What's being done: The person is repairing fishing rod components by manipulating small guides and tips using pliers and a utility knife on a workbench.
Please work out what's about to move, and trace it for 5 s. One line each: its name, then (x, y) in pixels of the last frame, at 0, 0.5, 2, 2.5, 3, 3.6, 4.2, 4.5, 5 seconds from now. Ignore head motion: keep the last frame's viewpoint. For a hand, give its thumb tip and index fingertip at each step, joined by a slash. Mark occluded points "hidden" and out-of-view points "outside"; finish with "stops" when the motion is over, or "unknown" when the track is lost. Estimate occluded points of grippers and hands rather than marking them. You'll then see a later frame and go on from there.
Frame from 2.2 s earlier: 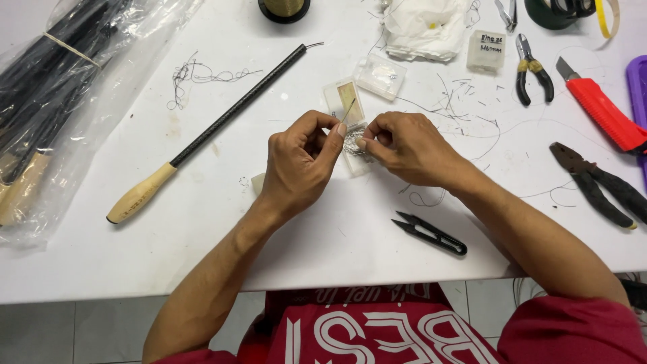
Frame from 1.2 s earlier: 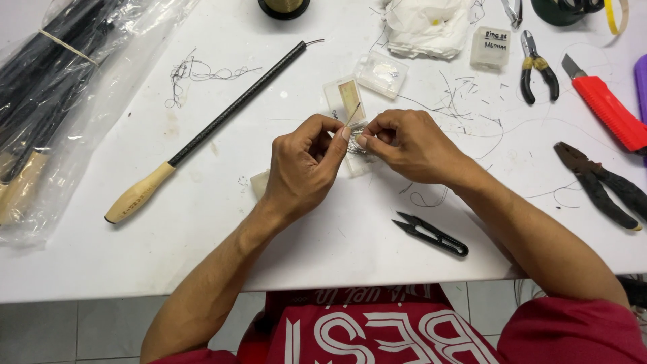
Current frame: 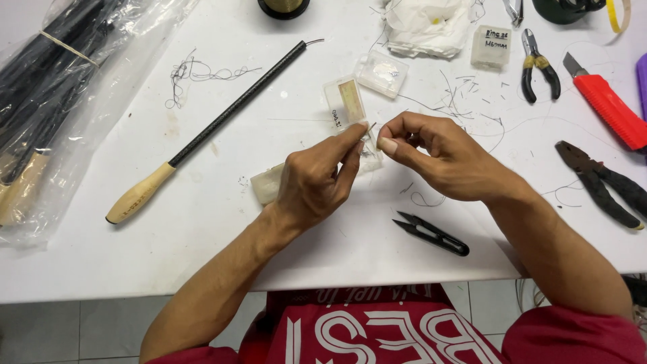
thin fishing rod tip: (364, 135) (365, 137) (368, 142) (359, 137) (388, 156) (393, 154) (388, 156) (389, 155) (401, 165)
tiny wire line guide: (372, 143) (383, 157) (401, 133) (405, 134) (400, 147) (402, 148) (406, 148) (407, 150) hidden
left hand: (359, 142)/(369, 127) (360, 144)/(374, 133) (365, 152)/(372, 131) (361, 140)/(367, 129) (385, 163)/(392, 149) (388, 161)/(403, 143) (386, 163)/(393, 144) (384, 163)/(393, 144) (393, 178)/(404, 158)
right hand: (381, 144)/(377, 150) (389, 156)/(382, 158) (410, 137)/(408, 137) (415, 142)/(415, 138) (403, 153)/(403, 148) (403, 153)/(404, 150) (419, 157)/(409, 148) (432, 150)/(417, 150) (411, 165)/(397, 147)

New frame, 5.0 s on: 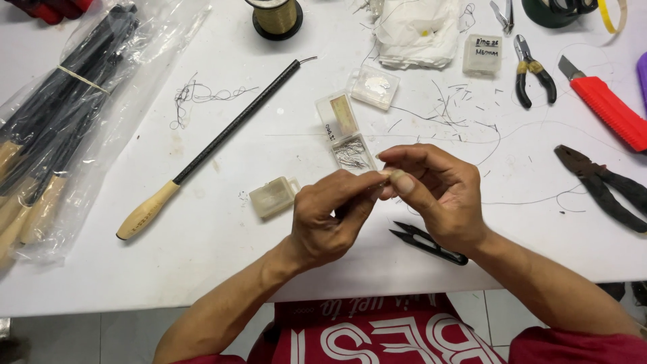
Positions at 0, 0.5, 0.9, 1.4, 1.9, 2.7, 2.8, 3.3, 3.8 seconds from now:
large rusty pliers with black handles: (594, 179) (594, 179) (594, 179) (594, 179) (594, 179) (597, 183) (598, 183) outside (471, 207)
thin fishing rod tip: (384, 178) hidden hidden hidden hidden hidden hidden hidden (379, 197)
left hand: (378, 191)/(387, 172) (370, 188)/(392, 174) (368, 181)/(386, 166) (368, 186)/(381, 174) (371, 188)/(378, 176) (355, 178)/(362, 164) (354, 178)/(362, 165) (363, 184)/(372, 171) (372, 202)/(375, 195)
right hand: (395, 177)/(382, 160) (383, 183)/(375, 170) (383, 175)/(377, 170) (386, 175)/(377, 174) (383, 179)/(375, 177) (588, 199)/(610, 169) (594, 201)/(611, 170) outside/(644, 155) (450, 223)/(495, 222)

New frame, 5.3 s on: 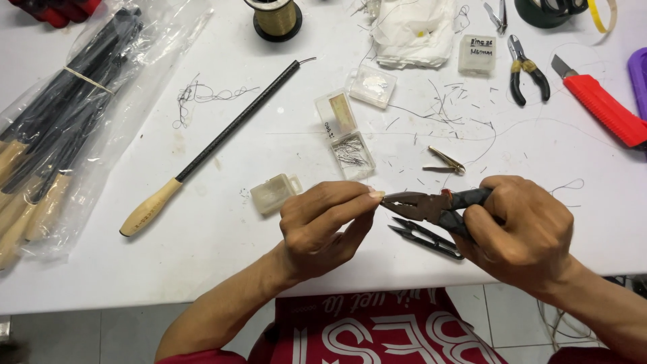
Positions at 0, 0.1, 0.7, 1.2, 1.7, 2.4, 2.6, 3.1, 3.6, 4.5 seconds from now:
large rusty pliers with black handles: (443, 207) (439, 207) (433, 218) (434, 217) (434, 223) (442, 219) (459, 215) (451, 214) (417, 229) (406, 220)
small closed translucent plastic box: (274, 194) (274, 194) (274, 194) (274, 194) (274, 194) (274, 194) (274, 194) (290, 206) (307, 219) (353, 198)
left hand: (372, 196)/(377, 196) (370, 196)/(374, 197) (367, 202)/(373, 203) (367, 197)/(370, 198) (369, 199)/(375, 201) (376, 190)/(378, 190) (375, 202)/(380, 201) (337, 205)/(323, 175) (308, 190)/(334, 169) (356, 192)/(348, 177)
right hand: (459, 201)/(493, 233) (447, 204)/(484, 228) (435, 221)/(468, 235) (422, 241)/(455, 243) (416, 242)/(437, 236) (450, 226)/(430, 222) (471, 223)/(447, 220) (454, 216)/(446, 222) (413, 226)/(410, 231) (391, 214)/(398, 224)

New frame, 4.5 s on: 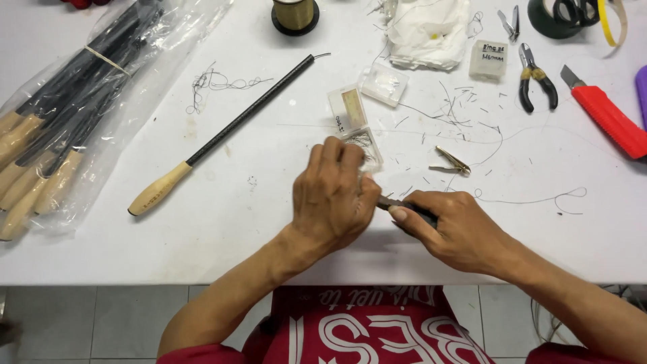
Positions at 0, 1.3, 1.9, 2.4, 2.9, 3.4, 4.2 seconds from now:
large rusty pliers with black handles: (412, 210) (428, 225) (430, 229) (433, 222) (429, 225) (435, 225) (535, 215)
small closed translucent plastic box: (362, 184) (296, 190) stops
left hand: (365, 180)/(357, 166) (377, 215)/(376, 207) (374, 225)/(370, 217) (372, 219)/(372, 212) (370, 223)/(369, 216) (360, 208)/(361, 197) (291, 150)/(299, 140)
right hand: (397, 205)/(402, 217) (406, 239)/(442, 250) (414, 231)/(452, 245) (423, 207)/(461, 239) (418, 215)/(460, 242) (421, 221)/(462, 242) (512, 212)/(540, 219)

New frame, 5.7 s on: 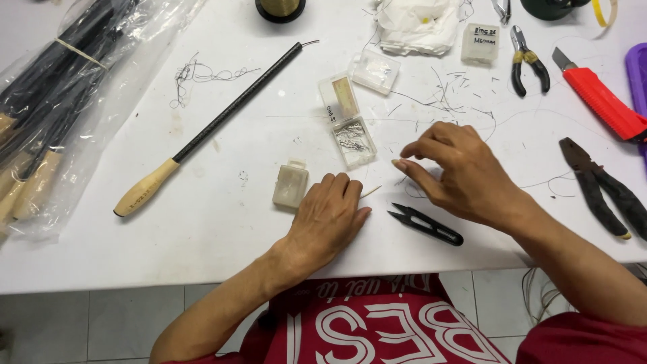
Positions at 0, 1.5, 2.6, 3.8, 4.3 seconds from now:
thin fishing rod tip: (366, 194) (317, 162) (363, 125) (381, 141) (390, 140)
tiny wire line guide: hidden hidden (382, 121) (385, 146) (390, 144)
left hand: (362, 203)/(352, 199) (314, 171)/(321, 177) (356, 136)/(365, 148) (375, 154)/(386, 136) (376, 156)/(393, 142)
right hand: (400, 166)/(405, 156) (353, 143)/(356, 143) (394, 117)/(387, 127) (396, 149)/(408, 129) (397, 153)/(410, 133)

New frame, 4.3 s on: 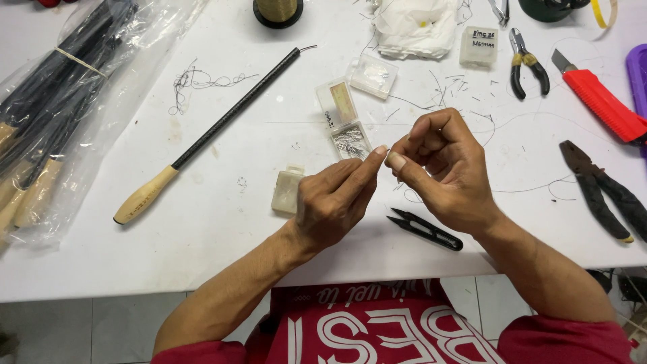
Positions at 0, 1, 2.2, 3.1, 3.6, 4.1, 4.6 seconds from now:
large rusty pliers with black handles: (590, 178) (590, 178) (590, 178) (590, 178) (593, 181) (541, 202) (457, 237)
thin fishing rod tip: (384, 154) (371, 153) (387, 173) (379, 173) (375, 204) (373, 207) (374, 233)
tiny wire line guide: (388, 152) (380, 148) hidden (384, 172) (380, 205) (378, 207) (380, 233)
left hand: (374, 164)/(391, 151) (362, 164)/(369, 145) (374, 179)/(390, 168) (372, 185)/(375, 173) (363, 220)/(372, 204) (368, 223)/(368, 208) (367, 240)/(366, 231)
right hand: (395, 161)/(408, 141) (411, 143)/(413, 134) (390, 171)/(382, 167) (470, 176)/(467, 164) (588, 201)/(612, 176) unknown

